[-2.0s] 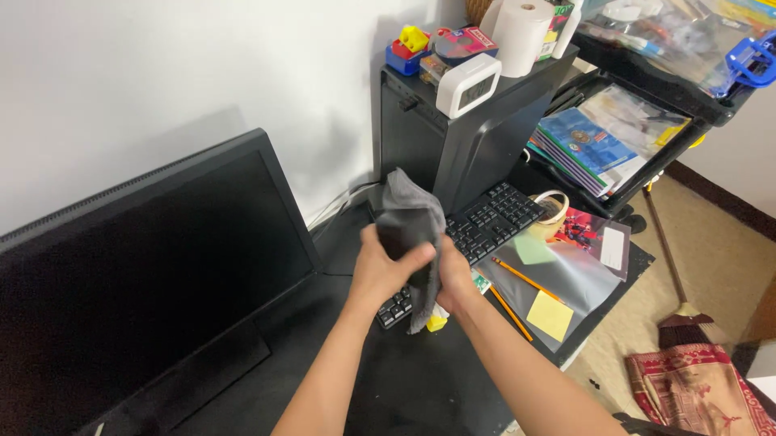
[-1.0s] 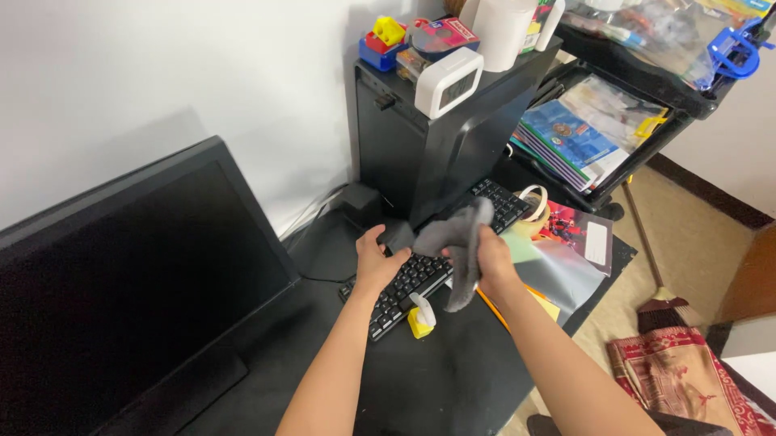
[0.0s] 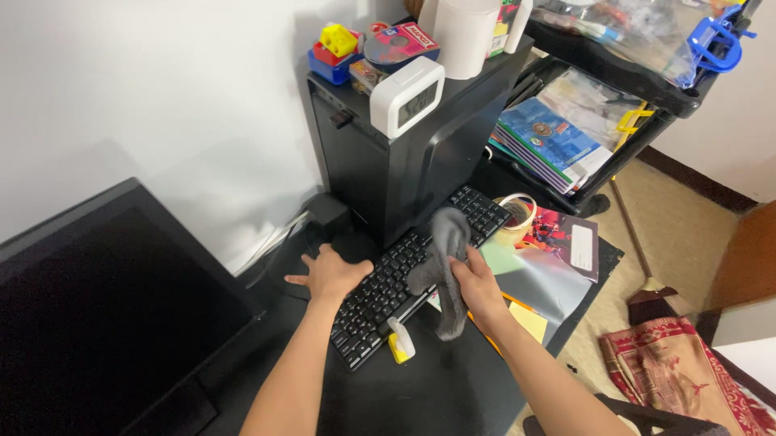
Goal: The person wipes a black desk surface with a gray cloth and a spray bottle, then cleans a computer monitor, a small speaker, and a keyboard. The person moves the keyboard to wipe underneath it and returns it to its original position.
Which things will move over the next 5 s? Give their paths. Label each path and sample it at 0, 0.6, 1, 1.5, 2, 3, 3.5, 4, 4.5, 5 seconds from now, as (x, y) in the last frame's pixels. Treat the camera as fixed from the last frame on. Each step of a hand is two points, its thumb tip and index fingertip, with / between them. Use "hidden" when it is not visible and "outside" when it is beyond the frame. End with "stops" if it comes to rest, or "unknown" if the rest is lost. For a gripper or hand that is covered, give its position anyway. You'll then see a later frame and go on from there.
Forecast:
gray cloth: (445, 262) (341, 258) (358, 258) (374, 268) (356, 267) (335, 270) (383, 312) (385, 249) (413, 244) (407, 242)
small black speaker: (352, 249) (350, 296) (348, 296) (353, 300) (358, 306) (352, 304) (336, 290) (300, 249) (299, 249) (283, 251)
left hand: (369, 271)/(329, 254) (378, 314)/(347, 274) (383, 313)/(351, 264) (374, 320)/(339, 275) (378, 329)/(350, 278) (381, 328)/(345, 275) (353, 293)/(324, 265) (329, 254)/(272, 242) (313, 262)/(269, 242) (347, 231)/(312, 188)
right hand: (452, 259)/(447, 247) (371, 310)/(357, 290) (371, 309)/(361, 293) (382, 268)/(372, 264) (375, 263)/(369, 262) (356, 277)/(366, 247) (382, 266)/(379, 271) (391, 269)/(395, 257) (428, 254)/(426, 251) (422, 254)/(424, 254)

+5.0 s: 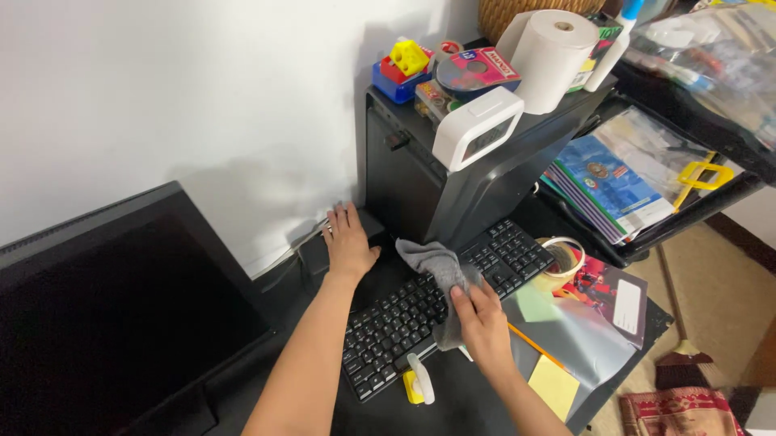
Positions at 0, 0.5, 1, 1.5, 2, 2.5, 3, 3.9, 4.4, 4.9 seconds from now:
gray cloth: (441, 276) (432, 273) (389, 261) (404, 278) (407, 303) (398, 281) (437, 262) (448, 291) (535, 294) (456, 300)
small black speaker: (365, 228) (369, 253) (375, 297) (378, 309) (372, 297) (348, 301) (355, 304) (349, 289) (364, 245) (343, 261)
left hand: (376, 250)/(347, 200) (382, 275)/(349, 228) (391, 324)/(372, 274) (400, 339)/(363, 282) (391, 325)/(332, 268) (378, 317)/(328, 279) (386, 320)/(331, 288) (368, 309)/(331, 253) (364, 265)/(356, 216) (344, 277)/(335, 234)
right hand: (457, 293)/(458, 292) (447, 282)/(441, 265) (398, 252)/(404, 262) (415, 259)/(396, 266) (427, 283)/(396, 270) (387, 341)/(399, 285) (408, 319)/(407, 315) (468, 282)/(465, 296) (565, 297)/(547, 302) (475, 288)/(470, 301)

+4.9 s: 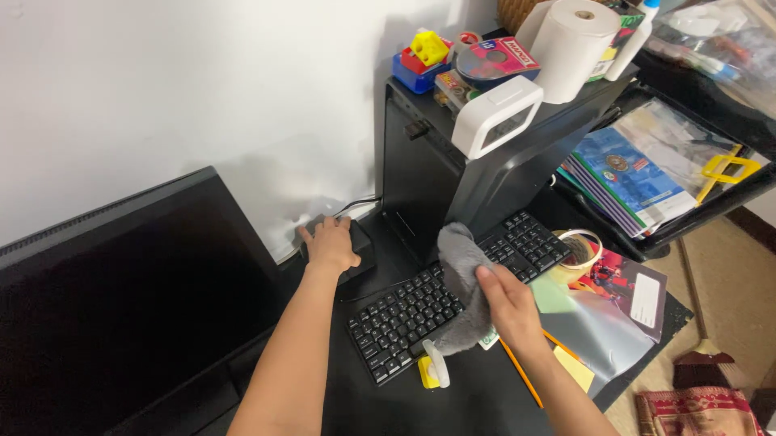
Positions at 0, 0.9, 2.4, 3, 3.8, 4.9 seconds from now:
gray cloth: (464, 285) (384, 233) (409, 259) (424, 267) (321, 395) (553, 417)
small black speaker: (309, 251) (309, 251) (309, 251) (319, 243) (335, 253) (335, 253)
small black speaker: (354, 248) (344, 234) (360, 225) (366, 231) stops
left hand: (354, 264)/(346, 222) (352, 295)/(336, 264) (368, 239)/(348, 192) (338, 236)/(335, 211) (282, 389)/(282, 363) outside
right hand: (484, 273)/(478, 286) (395, 272)/(379, 248) (432, 264)/(420, 239) (452, 272)/(439, 247) outside/(319, 393) outside

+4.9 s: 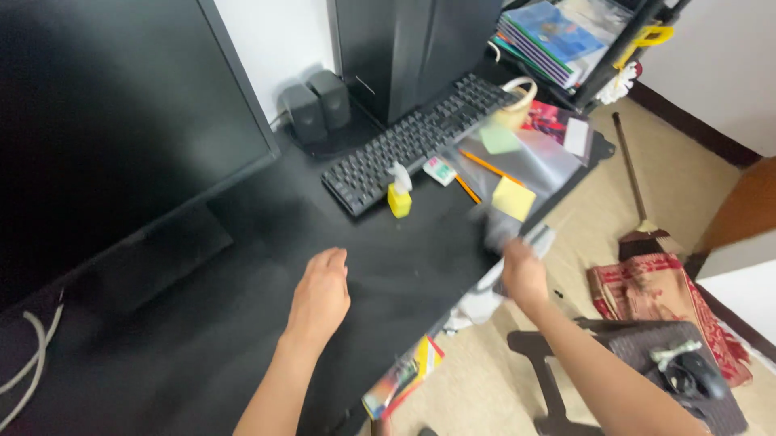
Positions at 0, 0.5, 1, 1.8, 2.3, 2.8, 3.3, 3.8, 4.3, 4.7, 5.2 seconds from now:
gray cloth: (500, 230) (454, 253) (291, 413) (363, 238) (180, 231) (242, 223) (475, 288) (361, 310) (205, 400) (278, 254) (496, 230)
left hand: (343, 269)/(344, 250) (355, 321)/(351, 292) (275, 347)/(284, 310) (118, 360)/(115, 328) (143, 283)/(131, 258) (176, 266)/(166, 243) (180, 334)/(178, 302) (127, 397)/(134, 356) (149, 394)/(160, 353) (182, 343)/(183, 304) (335, 234)/(339, 229)
right hand: (492, 283)/(482, 256) (487, 295)/(469, 275) (328, 415)/(312, 394) (344, 265)/(341, 249) (181, 257)/(177, 233) (225, 196)/(236, 178) (464, 298)/(471, 276) (376, 362)/(366, 346) outside/(182, 417) (267, 330)/(261, 300) (500, 262)/(497, 247)

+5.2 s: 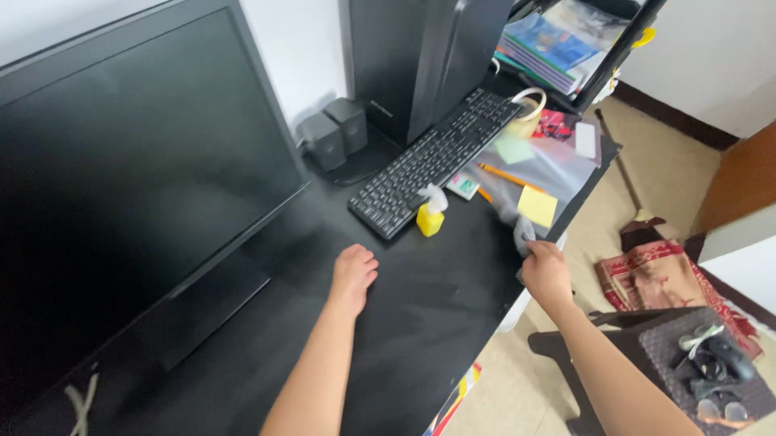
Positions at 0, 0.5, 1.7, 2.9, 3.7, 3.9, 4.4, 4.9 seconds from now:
gray cloth: (520, 233) (499, 236) (430, 263) (379, 338) (371, 322) (376, 298) (364, 232) (224, 227)
black keyboard: (436, 160) (436, 160) (362, 216) (264, 355) (260, 355) (265, 340) (254, 322) (254, 322)
left hand: (364, 251)/(366, 246) (372, 223)/(386, 218) (274, 298)/(299, 283) outside/(200, 434) (151, 419)/(155, 409) (150, 388)/(141, 382) (191, 322)/(171, 310) (106, 341)/(105, 328)
right hand: (528, 263)/(523, 248) (503, 236)/(499, 228) (459, 232)/(442, 238) (376, 305)/(381, 296) (380, 297)/(378, 291) (378, 277)/(390, 261) (378, 201)/(375, 207) (182, 262)/(190, 258)

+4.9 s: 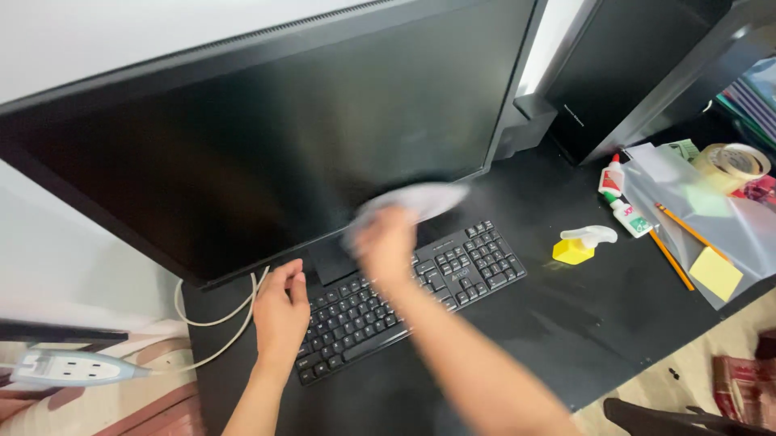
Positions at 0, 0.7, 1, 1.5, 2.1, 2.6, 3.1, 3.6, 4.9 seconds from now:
gray cloth: (406, 206) (227, 187) (467, 145) (435, 67) (482, 105) (437, 195) (449, 199) (530, 176) (601, 316)
left hand: (299, 273)/(298, 261) (203, 261)/(195, 240) (178, 278)/(170, 256) (241, 245)/(236, 220) (384, 186)/(386, 162) (417, 210)/(418, 190) (383, 226)/(344, 226) (515, 246)/(478, 207) (451, 348)/(450, 327)
right hand: (363, 225)/(369, 223) (221, 254)/(227, 235) (416, 160)/(438, 144) (405, 127)/(414, 87) (467, 155)/(466, 116) (443, 227)/(428, 210) (426, 216)/(418, 202) (538, 206)/(531, 203) (582, 370)/(581, 344)

